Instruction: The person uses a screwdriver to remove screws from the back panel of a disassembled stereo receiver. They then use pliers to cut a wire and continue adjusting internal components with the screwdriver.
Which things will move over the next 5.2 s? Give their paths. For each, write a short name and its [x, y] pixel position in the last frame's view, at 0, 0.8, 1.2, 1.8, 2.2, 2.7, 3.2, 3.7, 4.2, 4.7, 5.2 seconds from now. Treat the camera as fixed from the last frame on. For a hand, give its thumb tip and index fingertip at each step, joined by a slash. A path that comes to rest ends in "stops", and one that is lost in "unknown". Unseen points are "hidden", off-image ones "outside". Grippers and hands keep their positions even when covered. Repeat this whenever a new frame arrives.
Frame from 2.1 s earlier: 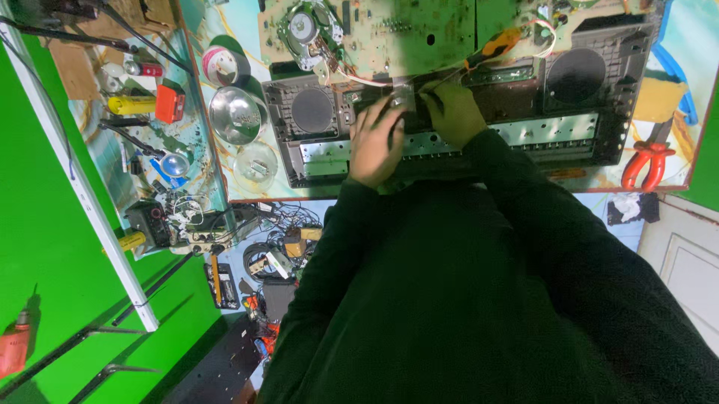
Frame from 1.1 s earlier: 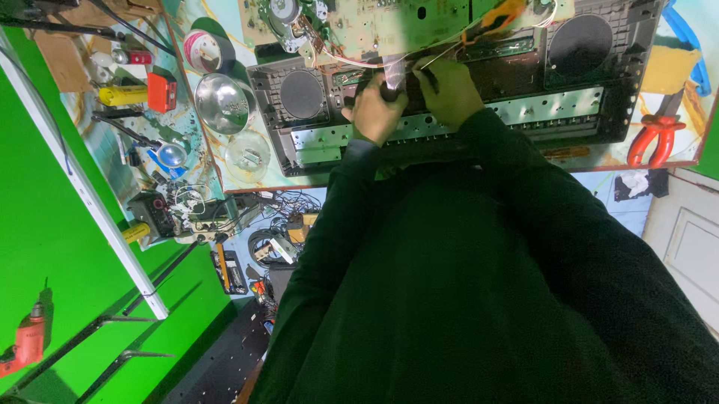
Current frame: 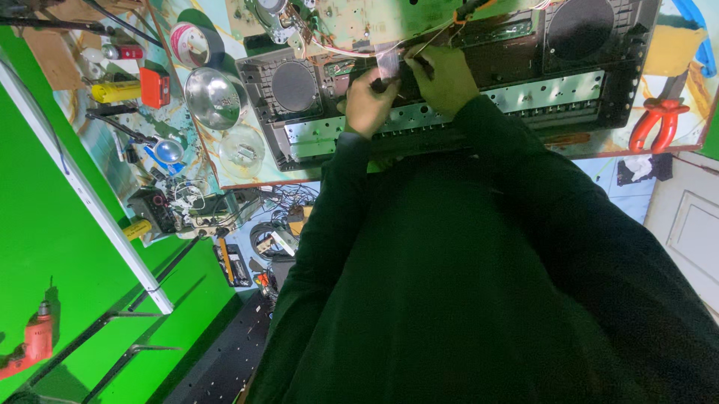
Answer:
orange and black screwdriver: [458, 17] [463, 35] [449, 32] [444, 35] [448, 26] [449, 32] [425, 72] [411, 67] [420, 58] [425, 57] [429, 52]
left hand: [396, 82]/[393, 72] [397, 82]/[392, 73] [397, 82]/[393, 73] [396, 84]/[393, 71] [394, 86]/[392, 77] [395, 87]/[394, 78] [386, 94]/[357, 67] [412, 82]/[411, 50] [412, 81]/[421, 53] [420, 71]/[422, 42] [411, 69]/[408, 55]
right hand: [411, 63]/[409, 58] [411, 69]/[409, 61] [409, 66]/[408, 59] [408, 66]/[406, 60] [409, 64]/[409, 61] [410, 66]/[408, 60] [410, 79]/[405, 69] [447, 81]/[439, 49] [416, 69]/[403, 48] [423, 62]/[413, 44] [407, 70]/[404, 46]

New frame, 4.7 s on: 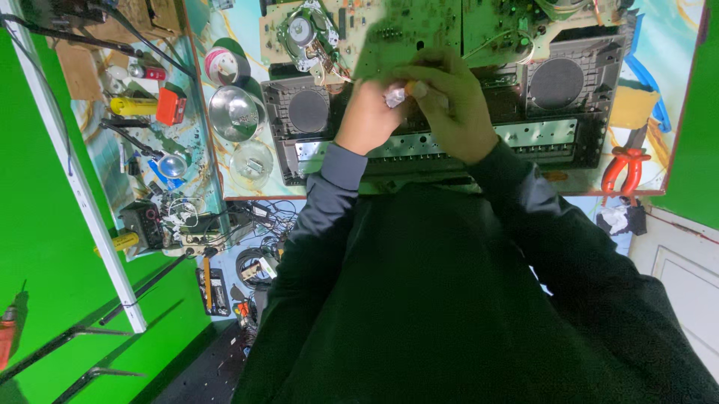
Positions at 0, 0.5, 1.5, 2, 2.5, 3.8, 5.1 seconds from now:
orange and black screwdriver: [417, 89] [420, 86] [430, 116] [406, 111] hidden [389, 85] [483, 103]
left hand: [412, 102]/[415, 80] [405, 102]/[403, 90] [417, 116]/[419, 96] [417, 115]/[413, 93] [400, 112]/[399, 89] [399, 101]/[402, 85] [403, 111]/[398, 108]
right hand: [415, 90]/[407, 75] [402, 96]/[400, 77] [405, 107]/[409, 81] [385, 117]/[398, 89] [383, 123]/[382, 103] [424, 122]/[410, 64] [426, 111]/[428, 102]

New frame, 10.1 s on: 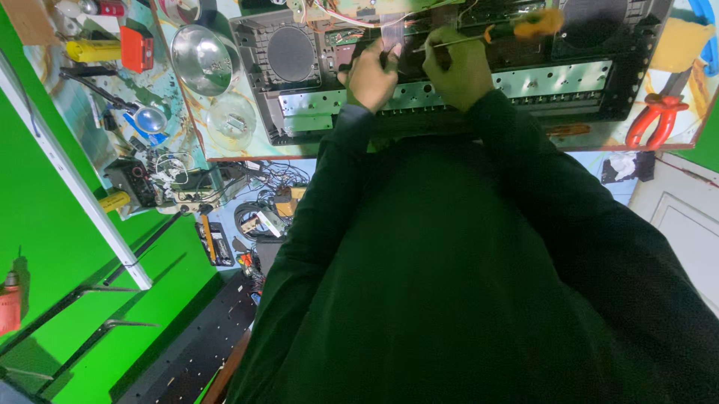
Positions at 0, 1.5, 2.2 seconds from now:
right hand: [428, 51]/[430, 49] [431, 43]/[435, 40] [406, 35]/[411, 34]

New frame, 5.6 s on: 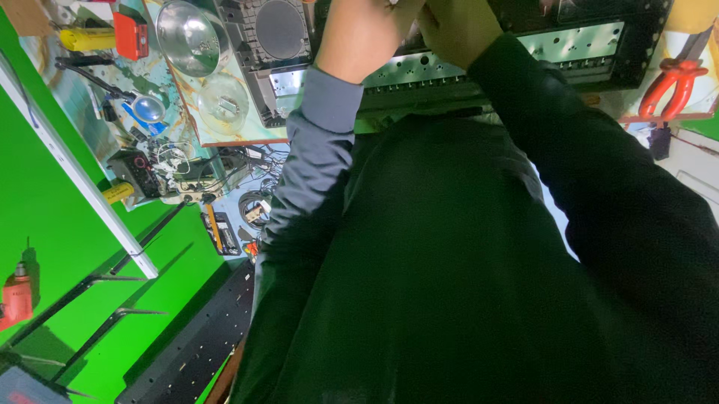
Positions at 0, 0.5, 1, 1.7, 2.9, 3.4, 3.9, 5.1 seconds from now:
right hand: [421, 12]/[428, 21] [425, 11]/[429, 23] [422, 10]/[424, 21] [420, 6]/[424, 11] [421, 8]/[425, 17] [419, 9]/[423, 14] [414, 14]/[419, 16] [424, 34]/[417, 21]

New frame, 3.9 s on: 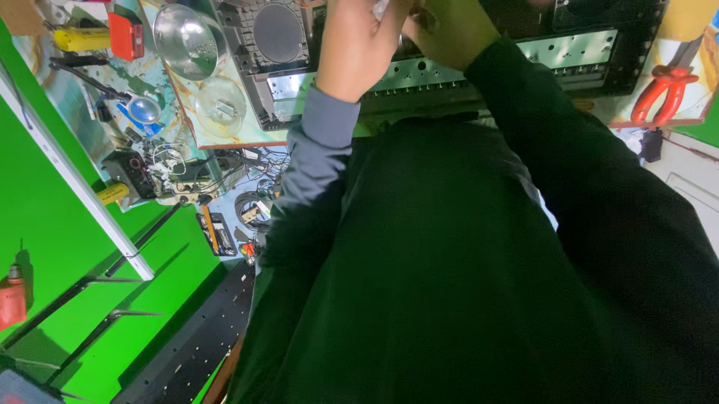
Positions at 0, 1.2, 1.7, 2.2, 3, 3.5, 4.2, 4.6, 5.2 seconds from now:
orange and black screwdriver: hidden [369, 34] [365, 44] [365, 47] [384, 37] stops
left hand: outside [374, 53]/[372, 39] [373, 60]/[373, 47] [379, 55]/[378, 47] [397, 45]/[381, 27] stops
right hand: [408, 23]/[412, 25] [418, 42]/[412, 29] [414, 34]/[410, 22] [411, 27]/[409, 14] [409, 52]/[404, 34] [416, 52]/[407, 25] [414, 47]/[405, 26] [409, 41]/[403, 20] [407, 38]/[405, 18]

